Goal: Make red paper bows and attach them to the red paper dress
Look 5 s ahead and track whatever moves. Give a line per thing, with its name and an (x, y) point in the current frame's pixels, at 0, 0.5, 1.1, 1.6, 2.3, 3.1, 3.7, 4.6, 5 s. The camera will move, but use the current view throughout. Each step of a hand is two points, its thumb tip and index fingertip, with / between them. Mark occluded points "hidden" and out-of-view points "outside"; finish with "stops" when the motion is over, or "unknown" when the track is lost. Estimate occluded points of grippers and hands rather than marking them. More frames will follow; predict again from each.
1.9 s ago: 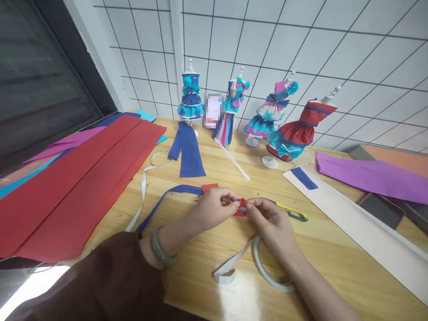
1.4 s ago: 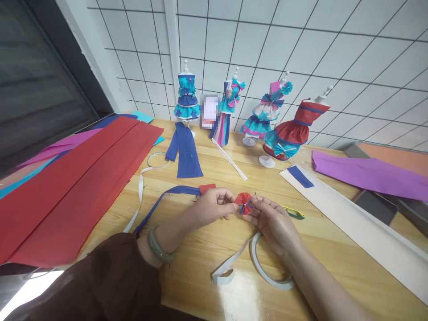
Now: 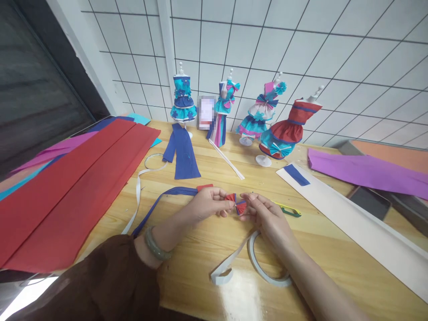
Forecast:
left hand: (238, 205)/(233, 203) (240, 207)/(237, 200) (236, 198)/(233, 200) (237, 199)/(234, 195) (237, 208)/(235, 198) (237, 209)/(240, 186) (242, 208)/(234, 181) (238, 202)/(231, 179) (236, 200)/(229, 180)
right hand: (249, 196)/(241, 198) (238, 206)/(236, 208) (235, 207)/(233, 208) (244, 200)/(243, 202) (237, 204)/(235, 205) (245, 199)/(244, 207) (241, 205)/(239, 207) (241, 203)/(238, 212) (240, 202)/(238, 213)

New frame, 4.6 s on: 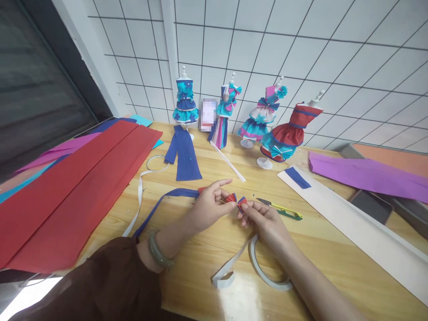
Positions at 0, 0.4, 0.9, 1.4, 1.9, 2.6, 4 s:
red paper bow with blue trim: (237, 202) (236, 199) (236, 199) (238, 202) (237, 202) (243, 199) (255, 193)
right hand: (242, 205)/(239, 214) (241, 205)/(239, 215) (247, 202)/(239, 214) (242, 205)/(241, 214) (249, 200)/(244, 215) (245, 204)/(242, 204) (265, 191)/(259, 193)

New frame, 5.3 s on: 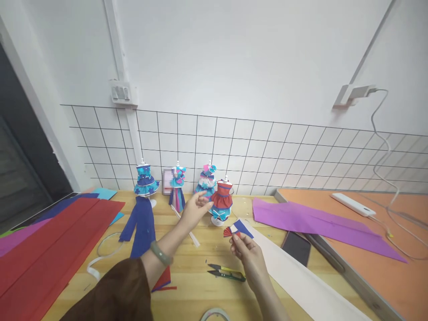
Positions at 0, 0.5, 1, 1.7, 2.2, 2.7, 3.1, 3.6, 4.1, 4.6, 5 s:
red paper bow with blue trim: (232, 232) (237, 213) (242, 217) (219, 228) (209, 240) (202, 239) (202, 238) (201, 236) (201, 233) stops
red paper dress on mini mannequin: (222, 202) (222, 200) (217, 206) (202, 233) stops
left hand: (213, 203)/(207, 192) (226, 189)/(219, 175) (220, 192)/(212, 174) (206, 221)/(199, 191) (203, 242)/(199, 199) (198, 237)/(194, 201) (195, 236)/(195, 203) (192, 235)/(198, 205) (198, 234)/(198, 207) (197, 238)/(198, 207) (199, 234)/(199, 207)
right hand: (234, 237)/(233, 239) (239, 216)/(237, 220) (245, 220)/(243, 223) (221, 234)/(222, 233) (213, 245)/(212, 247) (203, 245)/(203, 240) (202, 243)/(204, 241) (201, 242)/(203, 239) (202, 238)/(201, 239) (203, 235)/(203, 233) (205, 234)/(206, 232)

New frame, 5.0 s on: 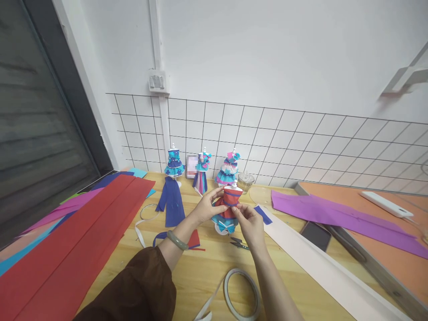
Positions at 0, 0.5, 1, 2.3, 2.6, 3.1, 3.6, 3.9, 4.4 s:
right hand: (234, 207)/(234, 208) (236, 211)/(241, 204) (235, 209)/(243, 192) (234, 208)/(239, 193) stops

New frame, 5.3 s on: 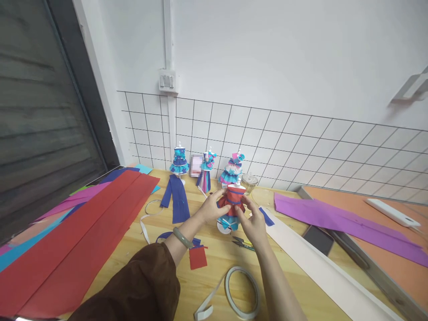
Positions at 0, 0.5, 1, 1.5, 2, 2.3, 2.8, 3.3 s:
red paper bow with blue trim: (233, 205) (234, 205) (233, 205) (233, 205) (233, 205) (233, 206) (232, 202) (247, 182)
red paper dress on mini mannequin: (231, 210) (231, 210) (230, 210) (231, 211) (231, 211) (232, 211) (231, 208) (245, 188)
left hand: (232, 206)/(235, 191) (233, 205)/(236, 191) (232, 206)/(236, 193) (232, 205)/(236, 195) (231, 204)/(233, 187) (231, 206)/(231, 186) (213, 204)/(214, 189) (193, 213)/(192, 201)
right hand: (238, 207)/(240, 195) (238, 207)/(240, 195) (238, 208)/(239, 196) (237, 207)/(238, 199) (237, 208)/(241, 196) (239, 208)/(243, 195) (240, 184)/(238, 183) (256, 165)/(255, 168)

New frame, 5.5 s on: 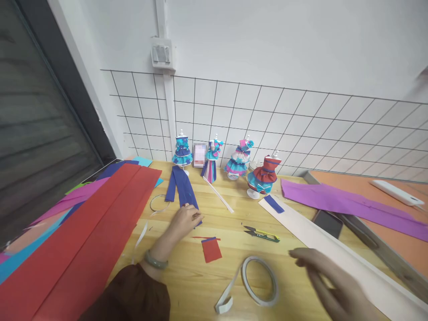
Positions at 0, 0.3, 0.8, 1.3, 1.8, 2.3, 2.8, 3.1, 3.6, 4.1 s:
red paper square with blue edge: (211, 250) (212, 249) (217, 228) (230, 207) (230, 202) (230, 201) (221, 189) (220, 190) (215, 194) (219, 197)
red paper square with blue edge: hidden hidden hidden (230, 209) (231, 205) (234, 204) (240, 208) (240, 210) (241, 202) (233, 214)
left hand: (203, 217)/(203, 219) (210, 240)/(208, 241) (213, 223)/(211, 225) (227, 207)/(227, 200) (227, 200)/(225, 198) (226, 197)/(223, 200) (219, 189)/(215, 187) (219, 188)/(216, 188) (219, 190)/(215, 188) (223, 195)/(219, 184)

